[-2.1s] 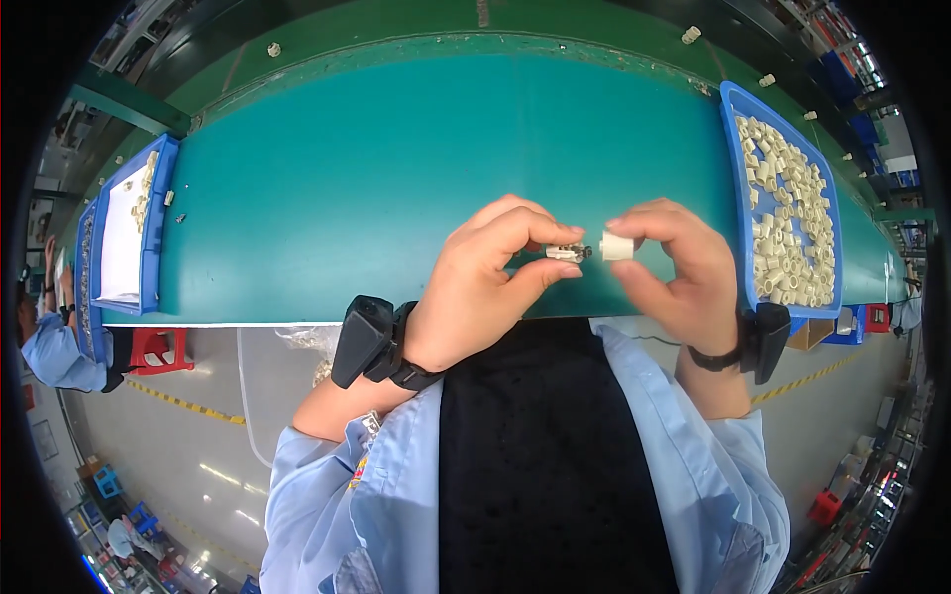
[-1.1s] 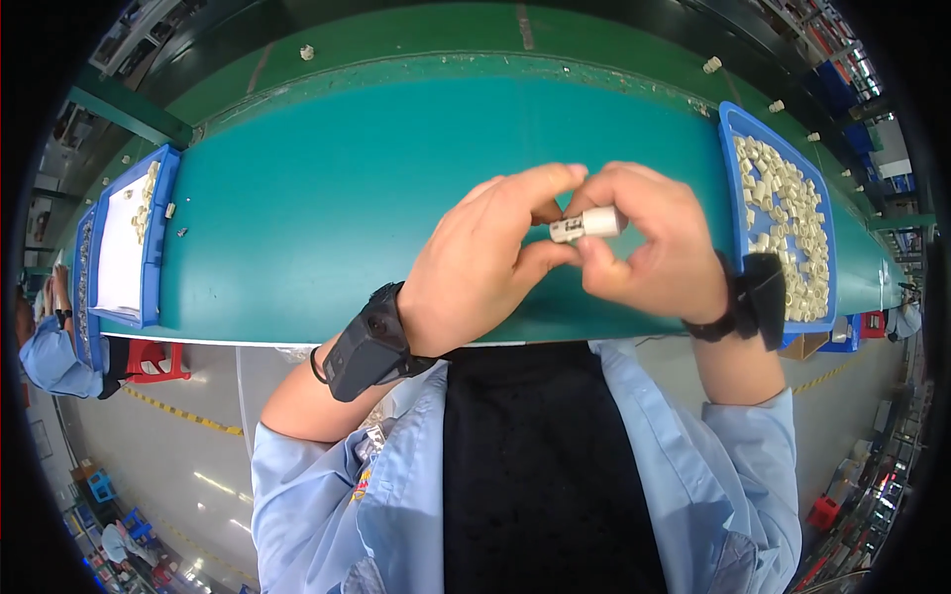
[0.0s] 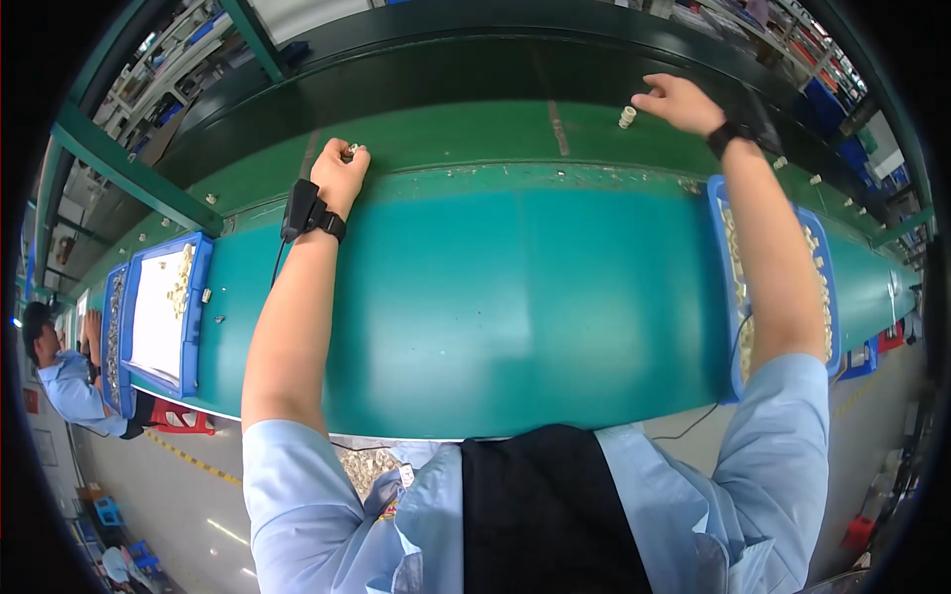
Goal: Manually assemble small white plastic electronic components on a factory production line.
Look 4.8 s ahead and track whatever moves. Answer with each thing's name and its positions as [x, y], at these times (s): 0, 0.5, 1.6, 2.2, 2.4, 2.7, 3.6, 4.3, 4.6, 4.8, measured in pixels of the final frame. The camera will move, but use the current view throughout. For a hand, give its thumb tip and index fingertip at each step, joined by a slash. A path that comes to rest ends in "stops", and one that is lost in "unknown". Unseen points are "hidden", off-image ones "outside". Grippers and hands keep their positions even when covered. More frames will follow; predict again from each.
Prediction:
white socket core with metal contacts: [352, 150] [549, 335] [555, 386] [545, 392] [544, 392] [543, 396] [554, 372] [642, 220] [669, 163] [669, 163]
white cylindrical plastic cap: hidden hidden [625, 376] [572, 388] [570, 390] [567, 395] [581, 365] [654, 213] [675, 156] [675, 156]
left hand: [362, 152]/[351, 156] [497, 285]/[497, 269] [561, 393]/[560, 370] [550, 395]/[549, 375] [554, 400]/[549, 378] [554, 401]/[543, 378] [559, 391]/[551, 326] [495, 279]/[489, 265] stops
right hand: [635, 99]/[645, 81] [740, 291]/[743, 274] [633, 379]/[618, 358] [583, 397]/[577, 371] [578, 397]/[573, 375] [573, 404]/[569, 383] [574, 373]/[569, 352] [599, 116]/[610, 110] [626, 97]/[641, 85] [694, 152]/[697, 146]

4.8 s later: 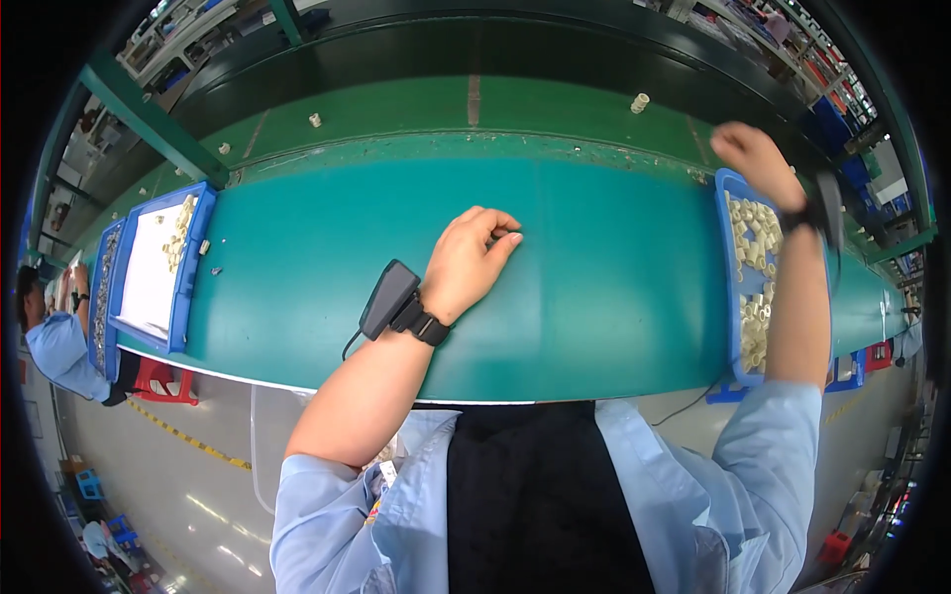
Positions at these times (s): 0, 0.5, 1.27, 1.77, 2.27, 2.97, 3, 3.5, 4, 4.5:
white socket core with metal contacts: [315, 119] [369, 121] [462, 133] [607, 345] [580, 348] [573, 345] [572, 345] [570, 344] [577, 356] [574, 368]
white cylindrical plastic cap: hidden hidden hidden [719, 313] [619, 339] [622, 335] [621, 335] [607, 340] [603, 350] [597, 362]
left hand: [515, 239]/[511, 228] [392, 115]/[374, 96] [455, 139]/[446, 137] [580, 348]/[581, 325] [568, 352]/[574, 329] [564, 348]/[562, 332] [564, 348]/[561, 332] [562, 349]/[555, 336] [567, 357]/[578, 333] [564, 366]/[581, 349]
right hand: [715, 150]/[717, 146] [748, 290]/[747, 280] [761, 293]/[763, 276] [728, 328]/[720, 294] [622, 351]/[616, 319] [624, 343]/[620, 313] [625, 341]/[620, 312] [608, 350]/[609, 322] [600, 365]/[601, 335] [593, 377]/[598, 347]

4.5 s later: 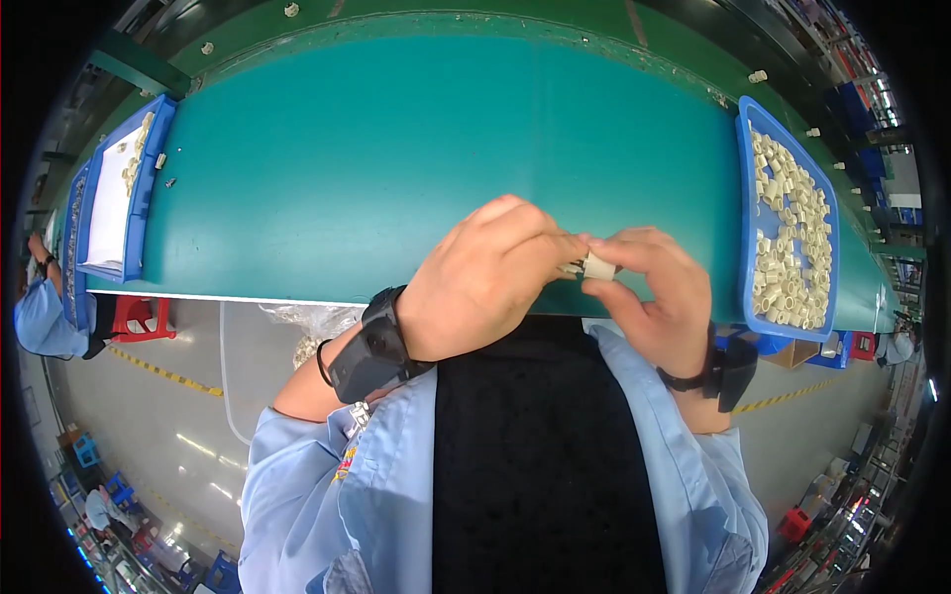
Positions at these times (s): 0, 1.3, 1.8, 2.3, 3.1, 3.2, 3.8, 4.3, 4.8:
white socket core with metal contacts: [572, 267] [578, 248] [654, 7] [692, 23] [750, 55] stops
white cylindrical plastic cap: [599, 267] [602, 247] [680, 9] [710, 23] [756, 49] stops
white socket core with metal contacts: [291, 10] [291, 10] [291, 10] outside [610, 115] [626, 146] [683, 235] [648, 231] [613, 229]
white cylindrical plastic cap: hidden hidden hidden hidden hidden hidden [735, 228] [672, 234] [634, 233]
left hand: [555, 271]/[578, 249] [574, 271]/[562, 252] [488, 101]/[470, 66] [377, 4]/outside [565, 132]/[561, 118] [575, 158]/[572, 139] [606, 237]/[617, 202] [591, 243]/[595, 210] [578, 243]/[583, 214]
right hand: [591, 288]/[601, 249] [584, 277]/[584, 235] [663, 26]/[664, 16] [657, 28]/[671, 28] [766, 226]/[775, 217] [772, 221]/[779, 215] [722, 234]/[718, 212] [656, 252]/[652, 202] [619, 254]/[629, 222]

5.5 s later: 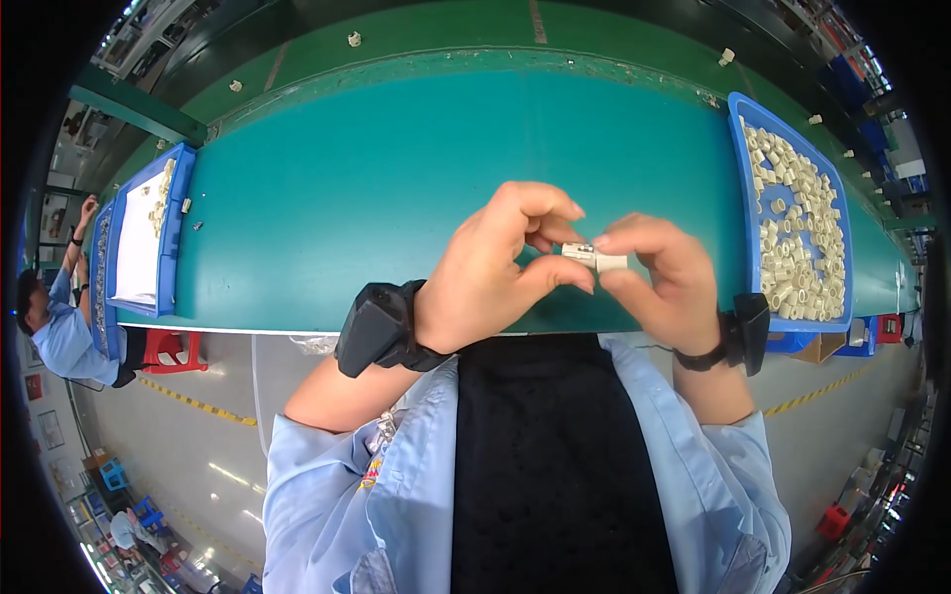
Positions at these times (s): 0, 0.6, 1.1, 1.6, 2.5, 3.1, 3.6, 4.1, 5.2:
white socket core with metal contacts: [578, 254] outside [669, 15] [727, 53] stops
white cylindrical plastic cap: [611, 260] outside [682, 11] [733, 48] stops
white socket core with metal contacts: [354, 39] [386, 28] [400, 24] [546, 136] [613, 274] [574, 274] [559, 261] [552, 193] [704, 41]
white cylindrical plastic cap: hidden hidden hidden hidden [664, 246] [598, 273] [580, 262] [584, 191] [709, 34]
white socket core with metal contacts: [235, 86] [235, 86] [235, 86] [235, 86] [235, 86] [235, 86] [235, 86] [235, 86] [414, 27]
left hand: [583, 276]/[563, 208] [441, 28]/[409, 3] [411, 37]/[397, 36] [524, 165]/[529, 140] [586, 277]/[596, 241] [557, 277]/[569, 254] [549, 271]/[556, 246] [557, 228]/[546, 141] [400, 43]/[391, 35]
right hand: [598, 274]/[598, 239] [612, 12]/[614, 6] [655, 39]/[667, 42] [764, 152]/[767, 146] [668, 253]/[648, 222] [601, 291]/[599, 260] [582, 280]/[579, 250] [569, 208]/[562, 178] [681, 4]/outside

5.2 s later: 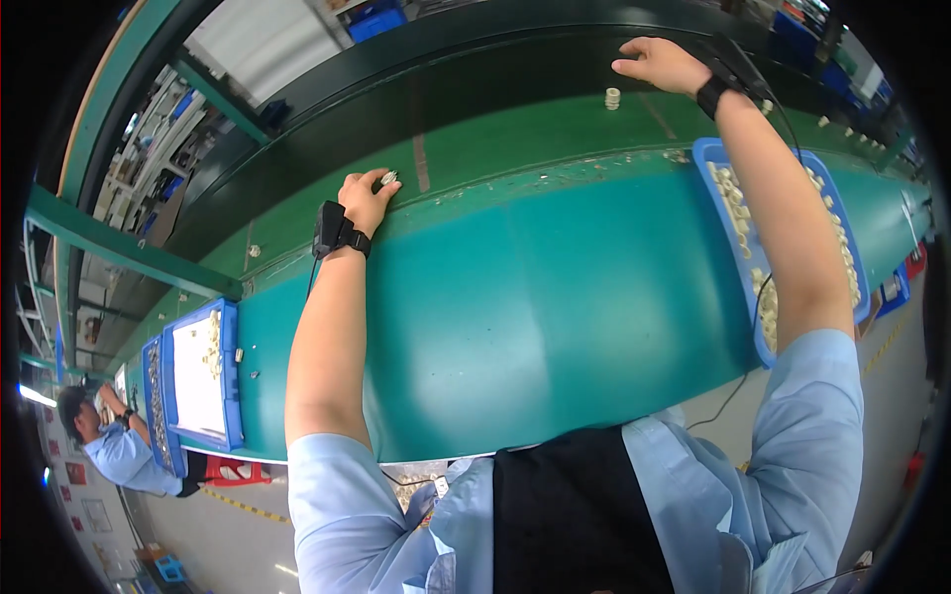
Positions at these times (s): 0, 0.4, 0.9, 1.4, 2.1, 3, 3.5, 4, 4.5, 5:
white socket core with metal contacts: [389, 178] [418, 186] [555, 350] [561, 412] [543, 414] [527, 418] [521, 122] [577, 118] [636, 119] [636, 119]
white cylindrical plastic cap: hidden hidden hidden [644, 359] [593, 380] [567, 397] [536, 110] [586, 108] [638, 110] [638, 110]
white socket core with metal contacts: [254, 249] [254, 249] [254, 249] [254, 249] [254, 249] [254, 249] [254, 249] [318, 222] [456, 273] [566, 375]
left hand: [384, 188]/[373, 181] [425, 187]/[418, 179] [540, 336]/[538, 314] [563, 384]/[555, 354] [563, 396]/[555, 361] [554, 395]/[530, 366] [389, 202]/[356, 189] [334, 214]/[324, 210] [460, 273]/[458, 254] [544, 355]/[545, 324]
right hand: [610, 66]/[620, 51] [764, 242]/[768, 222] [750, 206]/[755, 203] [652, 350]/[642, 323] [604, 380]/[590, 341] [576, 393]/[561, 371] [541, 119]/[544, 107] [586, 97]/[598, 91] [694, 113]/[700, 112] [756, 242]/[759, 223]

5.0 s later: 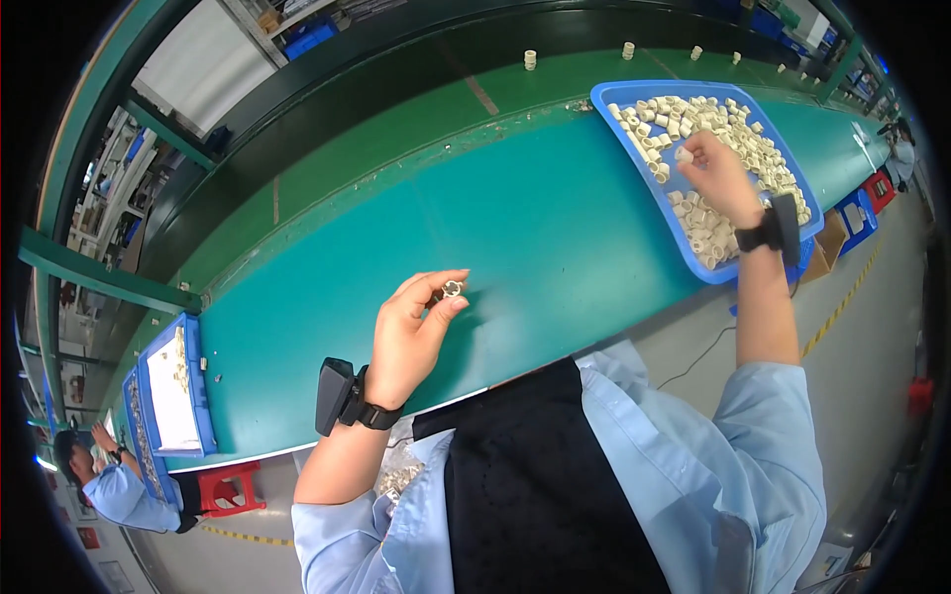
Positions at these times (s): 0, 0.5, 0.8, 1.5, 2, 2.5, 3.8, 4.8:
white socket core with metal contacts: [452, 288] [469, 315] [464, 328] [466, 330] [373, 241] hidden hidden hidden
white cylindrical plastic cap: [685, 156] [532, 283] [513, 306] [501, 317] [460, 209] hidden hidden hidden
white socket core with metal contacts: hidden [198, 269] [198, 269] [198, 269] [198, 269] [198, 269] hidden [264, 247]
left hand: [462, 298]/[460, 270] [495, 324]/[489, 295] [489, 334]/[481, 309] [484, 337]/[476, 318] [455, 272]/[423, 223] [434, 251]/[422, 230] [259, 219]/[238, 218] [326, 216]/[317, 212]
right hand: [679, 171]/[678, 153] [540, 295]/[524, 264] [521, 320]/[505, 291] [510, 336]/[495, 309] [454, 223]/[447, 207] [493, 63]/[506, 57] [679, 166]/[676, 158] [665, 169]/[649, 154]

